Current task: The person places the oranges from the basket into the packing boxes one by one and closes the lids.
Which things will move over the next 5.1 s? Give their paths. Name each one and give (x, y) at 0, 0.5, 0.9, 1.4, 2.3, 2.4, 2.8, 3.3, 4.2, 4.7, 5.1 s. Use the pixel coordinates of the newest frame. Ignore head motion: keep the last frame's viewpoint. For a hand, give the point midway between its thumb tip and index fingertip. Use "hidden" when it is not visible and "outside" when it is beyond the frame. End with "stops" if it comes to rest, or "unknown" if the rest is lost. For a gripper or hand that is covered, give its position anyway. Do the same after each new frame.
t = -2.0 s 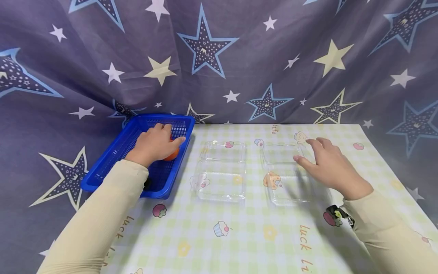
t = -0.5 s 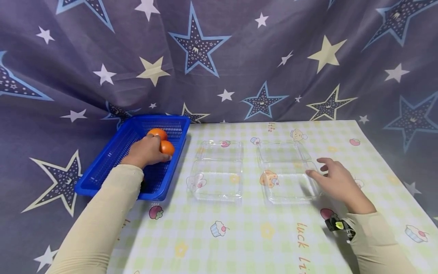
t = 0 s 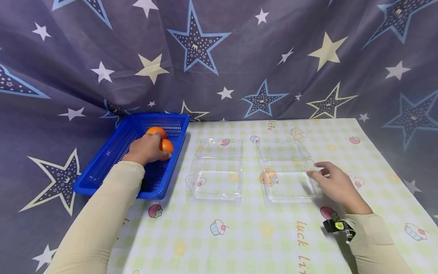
large orange: (165, 148) (165, 151) (165, 151) (164, 148) (158, 142) (158, 139) (162, 138) (171, 137) (189, 135) (204, 135) (221, 135)
left hand: (162, 147) (161, 150) (161, 151) (159, 148) (153, 141) (153, 140) (156, 139) (166, 140) (184, 136) (199, 136) (215, 136)

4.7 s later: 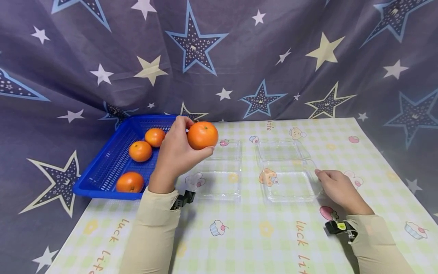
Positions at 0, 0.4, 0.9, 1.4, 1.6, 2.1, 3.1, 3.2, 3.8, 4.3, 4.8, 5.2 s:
large orange: (203, 135) (219, 135) (247, 138) (268, 150) (272, 153) (280, 164) (286, 179) (287, 179) (297, 180) (298, 180) stops
left hand: (198, 136) (214, 136) (242, 138) (263, 151) (266, 155) (272, 166) (278, 179) (278, 178) (285, 179) (285, 179) (278, 181) (277, 182)
right hand: (311, 169) (310, 169) (310, 169) (310, 169) (309, 170) (309, 169) (310, 169) (310, 169) (310, 171) (297, 173) (296, 179) (299, 174)

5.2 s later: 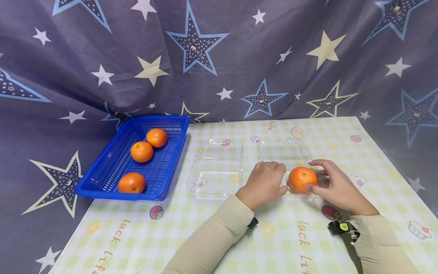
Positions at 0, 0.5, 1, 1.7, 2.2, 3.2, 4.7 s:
left hand: (279, 181) (269, 174) (249, 160) (216, 144) (186, 138) (164, 133) (145, 138)

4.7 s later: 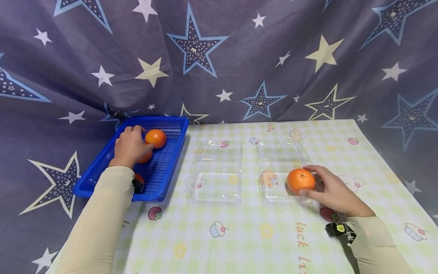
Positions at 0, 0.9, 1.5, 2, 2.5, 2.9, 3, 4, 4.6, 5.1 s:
small orange: (144, 155) (143, 152) (142, 152) (143, 152) (142, 152) (141, 151) (140, 150) (141, 142) (147, 138) (157, 134)
left hand: (145, 139) (140, 143) (141, 146) (142, 150) (141, 150) (139, 149) (139, 148) (139, 140) (146, 136) (154, 131)

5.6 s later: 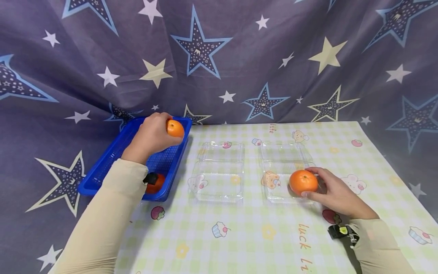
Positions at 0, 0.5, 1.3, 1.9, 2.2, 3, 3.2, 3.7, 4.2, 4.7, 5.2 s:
small orange: (174, 131) (186, 133) (212, 143) (223, 148) (228, 148) (241, 149) (246, 151) (252, 154) (260, 158) (269, 164) (276, 171)
left hand: (171, 129) (184, 132) (211, 143) (222, 146) (227, 146) (239, 148) (244, 150) (249, 153) (257, 157) (264, 165) (272, 172)

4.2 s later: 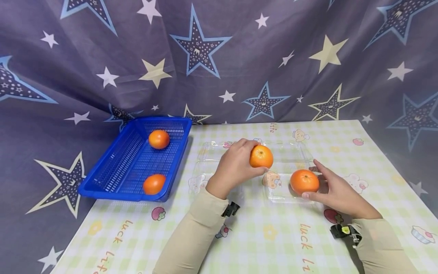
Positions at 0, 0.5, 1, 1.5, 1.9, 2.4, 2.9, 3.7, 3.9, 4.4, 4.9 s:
small orange: (261, 158) (270, 164) (277, 171) (280, 174) (283, 176) (283, 177) (282, 179) stops
left hand: (257, 157) (265, 165) (272, 172) (275, 175) (278, 178) (278, 179) (276, 181) stops

